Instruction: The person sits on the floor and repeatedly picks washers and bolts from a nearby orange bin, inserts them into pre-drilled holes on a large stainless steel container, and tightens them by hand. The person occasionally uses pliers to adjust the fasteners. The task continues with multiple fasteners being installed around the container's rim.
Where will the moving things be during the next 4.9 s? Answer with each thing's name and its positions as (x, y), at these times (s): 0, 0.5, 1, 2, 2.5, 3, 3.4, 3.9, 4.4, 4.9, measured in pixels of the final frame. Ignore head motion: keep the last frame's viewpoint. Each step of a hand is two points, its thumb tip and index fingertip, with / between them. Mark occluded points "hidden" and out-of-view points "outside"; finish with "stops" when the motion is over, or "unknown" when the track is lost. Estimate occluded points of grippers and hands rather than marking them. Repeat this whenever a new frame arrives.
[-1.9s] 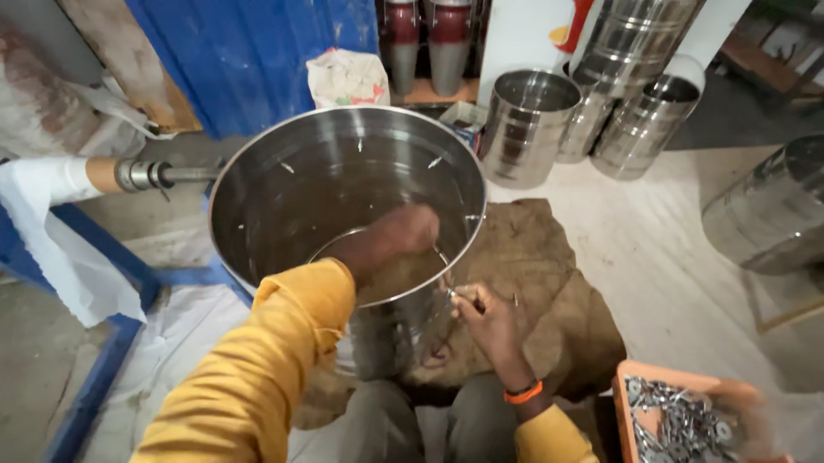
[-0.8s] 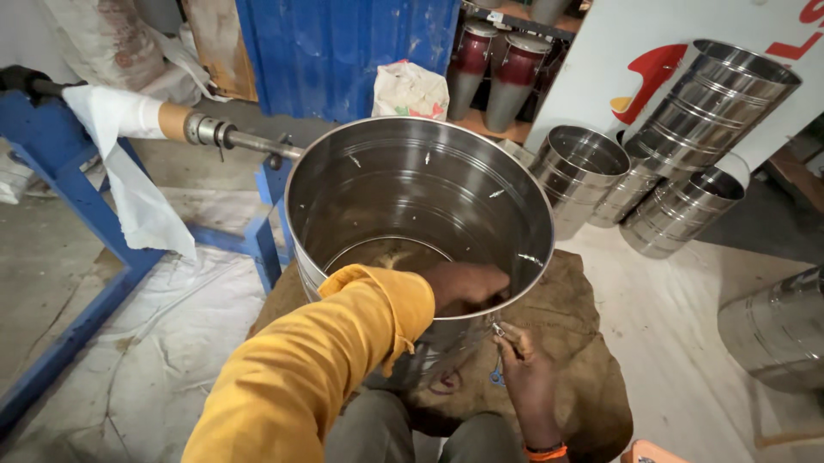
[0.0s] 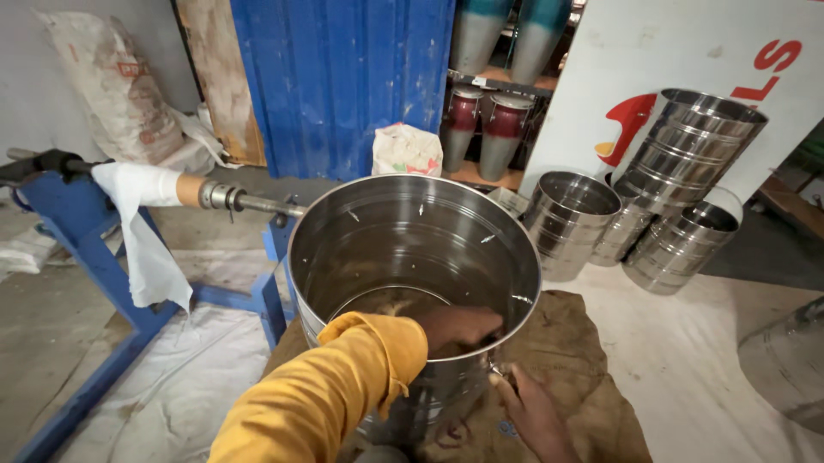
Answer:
right hand: (497, 380)/(503, 386) (503, 379)/(510, 378) (506, 365)/(504, 383) (502, 377)/(506, 383) (502, 366)/(506, 392) (502, 368)/(504, 389) (502, 368)/(504, 391) (503, 368)/(502, 390) (501, 367)/(500, 391) (498, 363)/(496, 387)

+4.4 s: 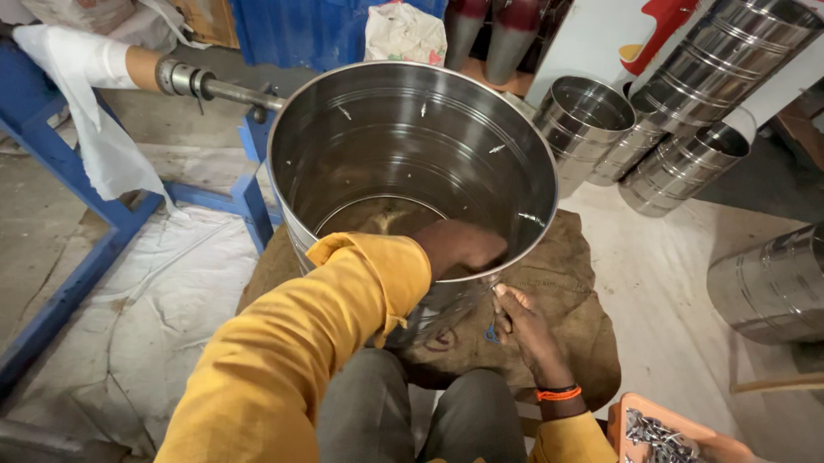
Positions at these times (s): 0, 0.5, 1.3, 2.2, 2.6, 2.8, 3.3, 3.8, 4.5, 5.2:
left hand: (497, 268)/(502, 262) (496, 265)/(508, 258) (486, 264)/(495, 261) (481, 265)/(491, 261) (482, 265)/(492, 261) (482, 266)/(492, 261) (482, 266)/(492, 261) (481, 268)/(491, 261) (480, 268)/(491, 260) (473, 270)/(484, 261)
right hand: (502, 289)/(498, 311) (499, 285)/(495, 307) (499, 283)/(491, 306) (490, 287)/(481, 307) (489, 289)/(497, 295) (490, 289)/(486, 306) (487, 299)/(505, 288) (490, 292)/(494, 302) (490, 298)/(502, 297) (484, 297)/(503, 300)

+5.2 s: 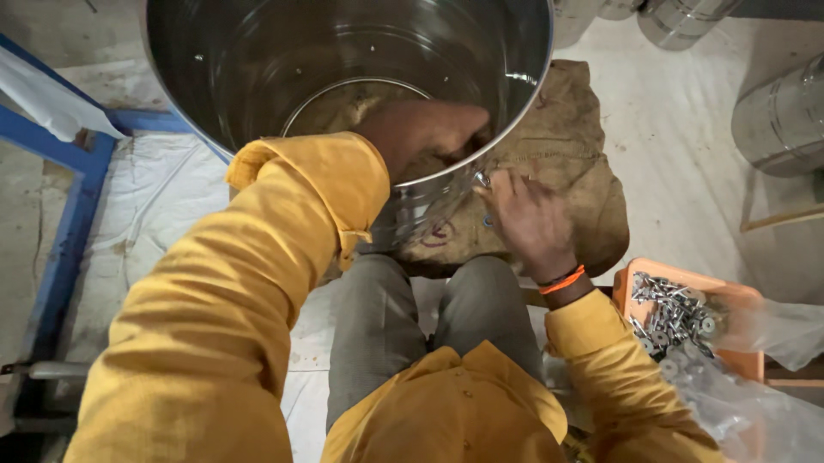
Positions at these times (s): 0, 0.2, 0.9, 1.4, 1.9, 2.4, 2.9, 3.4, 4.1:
large stainless steel drum shell: (354, 85) (354, 85) (354, 85) (369, 90) (418, 117) (421, 116) (431, 123) (455, 136) (440, 99)
blue-handled scissors: (487, 219) (487, 219) (487, 219) (487, 219) (487, 219) (487, 219) (487, 219) (487, 219) (538, 172)
chrome lug fastener: (480, 179) (478, 182) (472, 175) (489, 176) (514, 164) hidden hidden hidden hidden
left hand: (467, 163)/(479, 150) (469, 165)/(482, 151) (467, 162)/(480, 146) (466, 157)/(478, 141) (401, 138)/(386, 104) (399, 161)/(364, 137) (459, 134)/(419, 135) (434, 134)/(399, 141) (434, 143)/(388, 168)
right hand: (480, 193)/(503, 192) (482, 191)/(499, 196) (475, 184)/(480, 181) (502, 176)/(474, 194) (536, 275)/(525, 274) (535, 295)/(525, 296) (589, 338)/(580, 313) (739, 353)/(738, 351) (514, 188)/(538, 168)

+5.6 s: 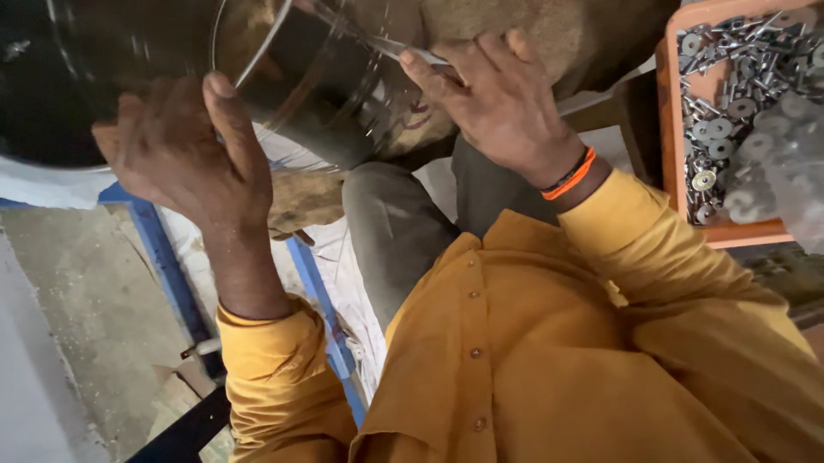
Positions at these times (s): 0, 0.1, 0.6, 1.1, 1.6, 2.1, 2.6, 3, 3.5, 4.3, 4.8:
large stainless steel drum shell: (212, 58) (205, 66) (152, 64) (162, 66) (139, 77) (136, 76) (132, 88) (145, 91) (171, 78) (315, 17) (331, 43)
blue-handled scissors: (412, 54) (402, 55) (408, 55) (412, 54) (416, 51) (420, 48) (375, 47) (396, 40) (497, 97) (517, 13) (517, 13)
left hand: (206, 83)/(224, 113) (208, 87)/(221, 115) (199, 89)/(216, 107) (201, 79)/(217, 96) (190, 79)/(202, 93) (194, 80)/(199, 63) (192, 83)/(192, 58) (190, 85)/(194, 61) (205, 84)/(213, 87) (171, 107)/(186, 97) (184, 119)/(201, 100)
right hand: (465, 75)/(411, 59) (452, 75)/(403, 54) (404, 63)/(385, 39) (418, 66)/(402, 40) (411, 61)/(384, 28) (425, 40)/(409, 40) (413, 64)/(388, 30) (404, 59)/(411, 47) (493, 82)/(468, 87) (583, 130)/(570, 109) (761, 112)/(754, 107)

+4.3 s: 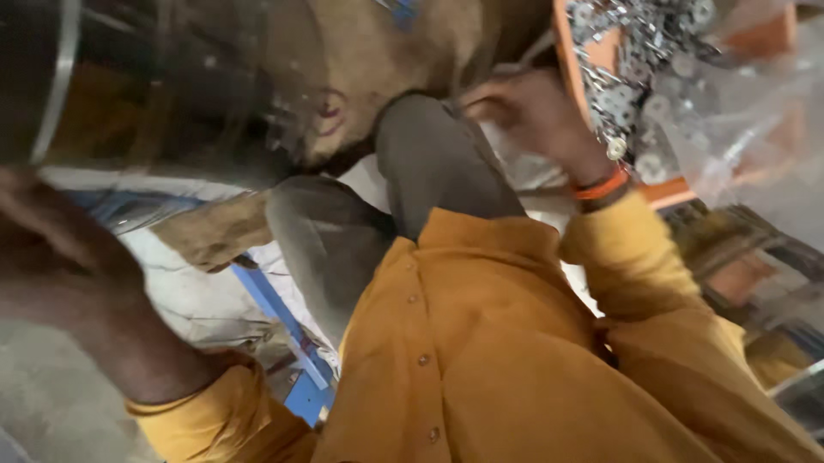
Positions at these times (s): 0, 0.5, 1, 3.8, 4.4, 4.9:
large stainless steel drum shell: (142, 84) (174, 103) (169, 101) (224, 100) stops
flat metal washer: hidden hidden hidden (594, 127) (489, 177) (416, 195)
left hand: (12, 208)/(37, 187) (35, 215)/(60, 185) (31, 211)/(61, 192) (465, 199)/(459, 162) (473, 175)/(469, 173) (416, 199)/(417, 192)
right hand: (484, 122)/(466, 105) (641, 71)/(635, 67) (595, 58)/(609, 53) (598, 133)/(604, 125) (627, 111)/(629, 107) (612, 105)/(618, 104)

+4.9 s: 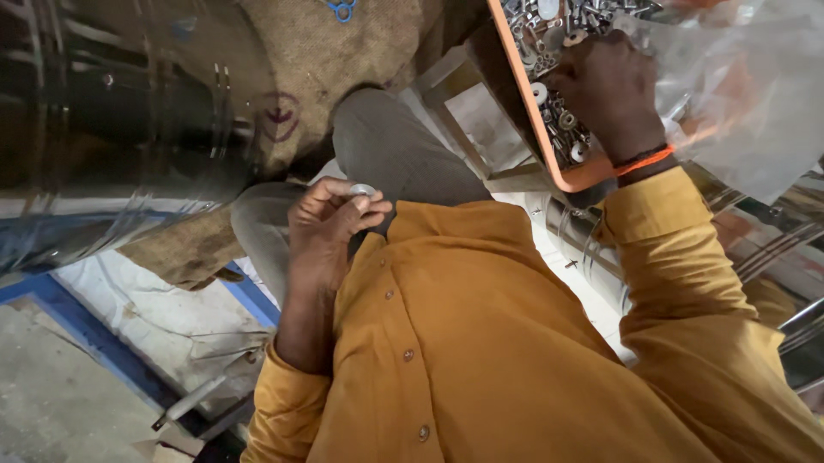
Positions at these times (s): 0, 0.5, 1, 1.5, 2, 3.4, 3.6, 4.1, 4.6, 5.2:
flat metal washer: (362, 192) (354, 187) (346, 190) (345, 190) (310, 176) hidden hidden hidden hidden hidden
small steel bolt: hidden hidden hidden (342, 207) (376, 196) hidden hidden hidden hidden hidden
chrome lug fastener: hidden hidden hidden hidden hidden (160, 83) (149, 80) (125, 70) (119, 84) (121, 107)
left hand: (362, 196)/(363, 189) (349, 195)/(358, 192) (338, 199)/(349, 193) (335, 180)/(345, 182) (302, 186)/(312, 185) (261, 254)/(263, 235) (268, 251)/(275, 244) (238, 262)/(243, 237) unknown
right hand: (558, 78)/(564, 77) (540, 73)/(552, 73) (543, 64)/(557, 66) (359, 212)/(349, 191) (381, 183)/(369, 183) (180, 81)/(207, 90) (157, 75)/(186, 91) (134, 74)/(143, 60) (134, 91)/(127, 74) (135, 112)/(133, 97)

